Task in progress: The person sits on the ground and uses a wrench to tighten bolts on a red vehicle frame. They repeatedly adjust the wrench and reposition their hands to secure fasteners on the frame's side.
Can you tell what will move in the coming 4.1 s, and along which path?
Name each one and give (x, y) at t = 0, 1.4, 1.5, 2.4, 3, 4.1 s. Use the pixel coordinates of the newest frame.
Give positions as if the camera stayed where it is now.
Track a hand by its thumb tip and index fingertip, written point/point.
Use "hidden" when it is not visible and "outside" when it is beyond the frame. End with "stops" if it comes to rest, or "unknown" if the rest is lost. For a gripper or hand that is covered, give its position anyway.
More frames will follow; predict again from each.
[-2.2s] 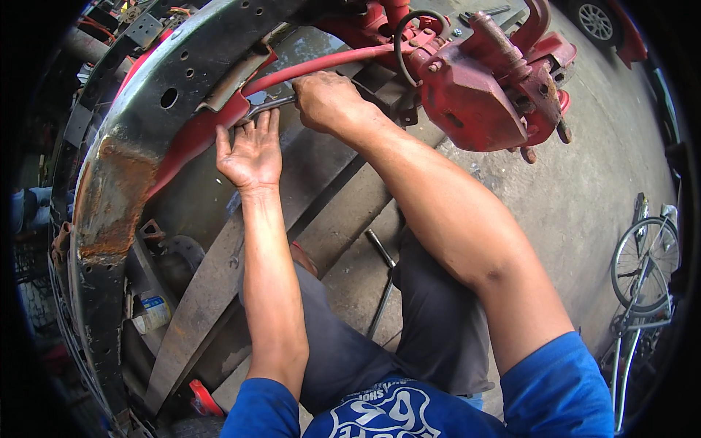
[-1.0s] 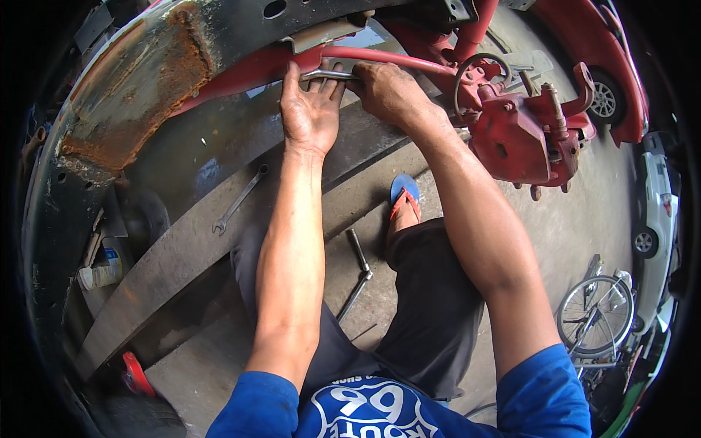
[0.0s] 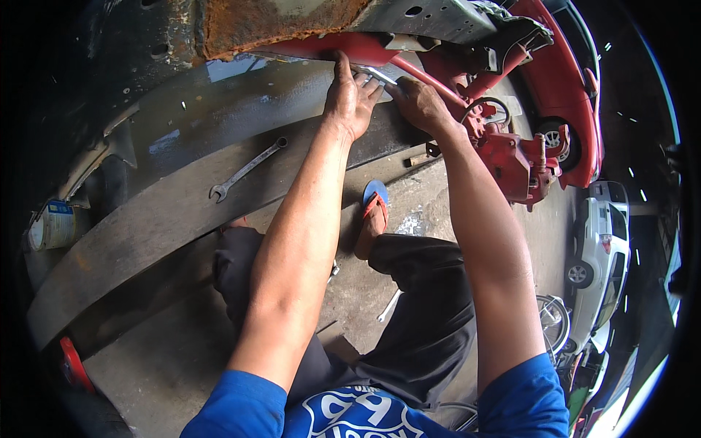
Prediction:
silver ratchet wrench: (378, 76) (376, 79) (375, 80) (377, 95) (389, 89) (384, 84)
left hand: (333, 51)/(353, 56) (335, 56)/(351, 64) (335, 56)/(351, 64) (349, 53)/(360, 56) (331, 56)/(347, 59) (345, 59)/(357, 60)
right hand: (388, 86)/(398, 89) (380, 86)/(390, 83) (378, 86)/(391, 87) (379, 92)/(393, 117) (415, 101)/(412, 99) (391, 94)/(399, 93)

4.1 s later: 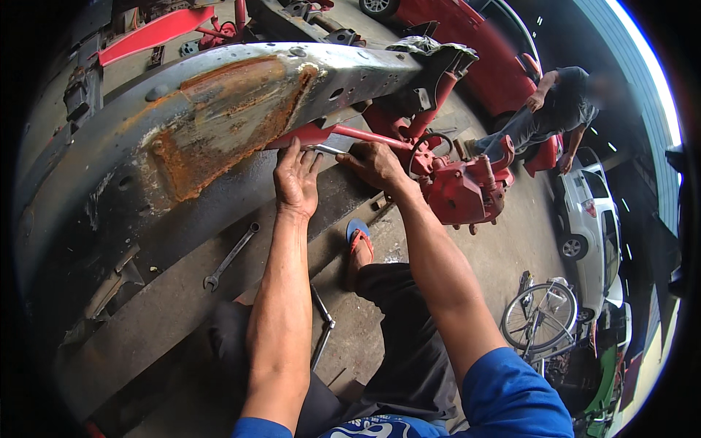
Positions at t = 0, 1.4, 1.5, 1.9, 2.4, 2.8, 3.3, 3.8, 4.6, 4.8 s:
silver ratchet wrench: (331, 151) (321, 158) (322, 160) (316, 160) (308, 164) (303, 170) (305, 166) stops
left hand: (291, 140)/(302, 136) (291, 132)/(305, 130) (291, 132)/(304, 131) (305, 158)/(299, 151) (260, 234)/(248, 209) (288, 294)/(276, 264) (303, 345)/(283, 309) (292, 346)/(282, 318) (279, 370)/(266, 349) (275, 375)/(263, 356)
right hand: (340, 158)/(348, 153) (324, 165)/(346, 182) (323, 168)/(343, 183) (320, 176)/(333, 178) (315, 182)/(320, 180) (310, 181)/(312, 179) (312, 184)/(314, 179) (317, 188)/(324, 185) (311, 186)/(317, 181) (311, 182)/(316, 179)

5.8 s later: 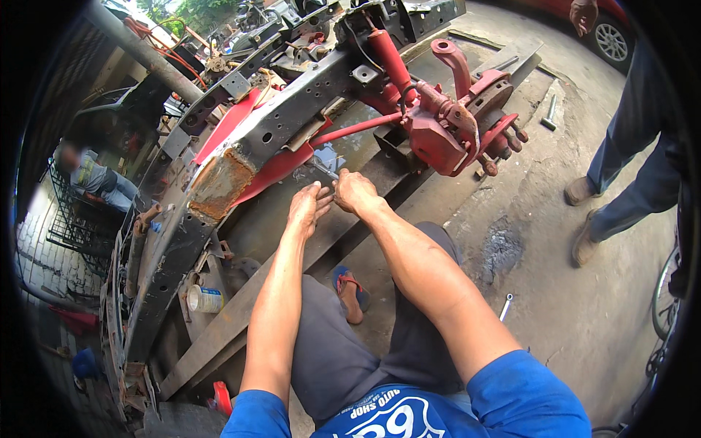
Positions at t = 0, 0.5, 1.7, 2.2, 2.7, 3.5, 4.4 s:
left hand: (316, 182)/(320, 184) (328, 171)/(331, 175) (347, 182)/(353, 185) (348, 184)/(347, 184) (347, 183)/(346, 184) (318, 163)/(329, 164) (318, 161)/(330, 165)
right hand: (334, 181)/(345, 182) (333, 188)/(340, 184) (348, 189)/(358, 182) stops

